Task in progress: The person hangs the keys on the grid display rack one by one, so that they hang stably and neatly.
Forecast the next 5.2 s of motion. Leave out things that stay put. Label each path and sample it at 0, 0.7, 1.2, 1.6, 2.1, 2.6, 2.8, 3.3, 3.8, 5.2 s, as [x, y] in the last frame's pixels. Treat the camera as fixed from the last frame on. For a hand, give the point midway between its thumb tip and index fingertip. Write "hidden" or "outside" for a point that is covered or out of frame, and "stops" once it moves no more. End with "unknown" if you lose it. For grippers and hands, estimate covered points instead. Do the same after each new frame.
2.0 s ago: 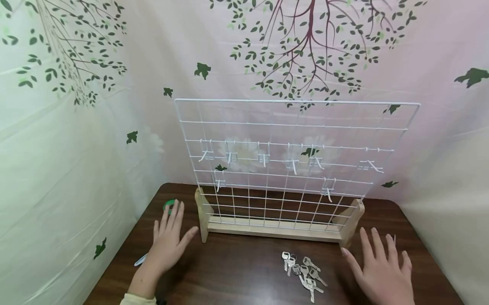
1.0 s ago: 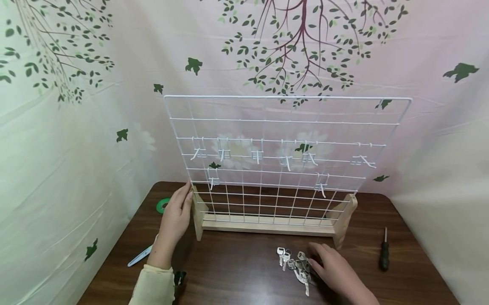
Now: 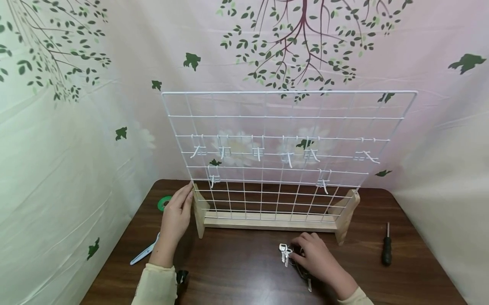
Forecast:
silver key: [288, 257] [287, 257] [290, 254] [286, 243] [256, 225] [225, 206] [211, 197] [197, 174] [192, 170] [197, 166]
right hand: [294, 253] [296, 256] [297, 251] [288, 240] [265, 223] [229, 200] [216, 188] [197, 163] [196, 160] [281, 230]

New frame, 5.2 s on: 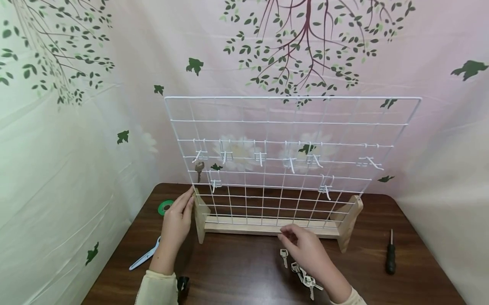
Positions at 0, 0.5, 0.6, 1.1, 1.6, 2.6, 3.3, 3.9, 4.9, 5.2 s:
silver key: [284, 256] [284, 256] [284, 256] [284, 255] [283, 254] [283, 251] [276, 247] [268, 231] [215, 195] [216, 195]
right hand: [283, 236] [289, 256] [288, 256] [287, 256] [287, 259] [289, 257] [282, 250] [269, 232] [217, 197] [217, 195]

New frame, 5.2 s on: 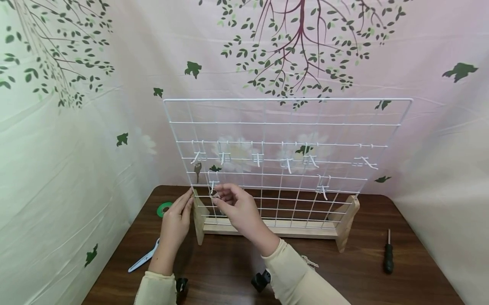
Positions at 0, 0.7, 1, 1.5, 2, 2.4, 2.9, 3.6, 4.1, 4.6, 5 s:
right hand: [216, 196] [231, 204] [246, 208] [283, 228] [309, 253] [310, 261] [308, 263] [302, 261] stops

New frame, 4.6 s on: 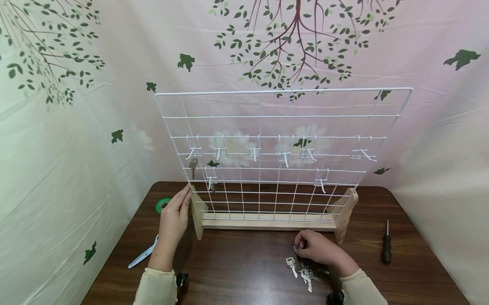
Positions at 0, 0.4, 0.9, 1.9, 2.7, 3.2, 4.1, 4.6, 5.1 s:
silver key: [297, 250] [297, 250] [295, 253] [285, 234] [234, 197] [218, 178] [219, 168] stops
right hand: [302, 253] [302, 254] [302, 256] [288, 229] [237, 189] [222, 172] [226, 166] [268, 191] [306, 227]

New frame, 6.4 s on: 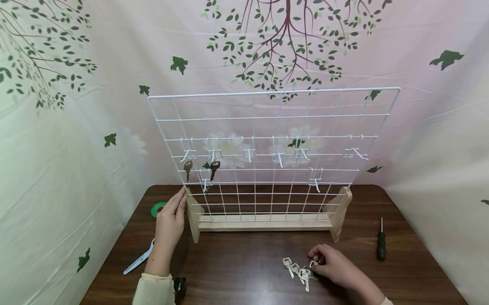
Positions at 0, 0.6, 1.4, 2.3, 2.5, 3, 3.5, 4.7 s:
silver key: [314, 265] [314, 263] [312, 269] [299, 250] [296, 244] [284, 230] [271, 207] [250, 174]
right hand: [316, 267] [316, 267] [317, 268] [301, 245] [298, 238] [289, 225] [274, 200] [254, 166]

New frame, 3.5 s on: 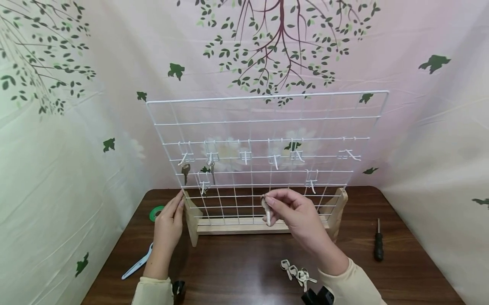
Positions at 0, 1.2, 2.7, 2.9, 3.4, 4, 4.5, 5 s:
silver key: [267, 209] [246, 177] [246, 170] stops
right hand: [270, 202] [250, 169] [294, 224] [292, 239] [291, 267] [288, 271] [288, 272] [283, 270]

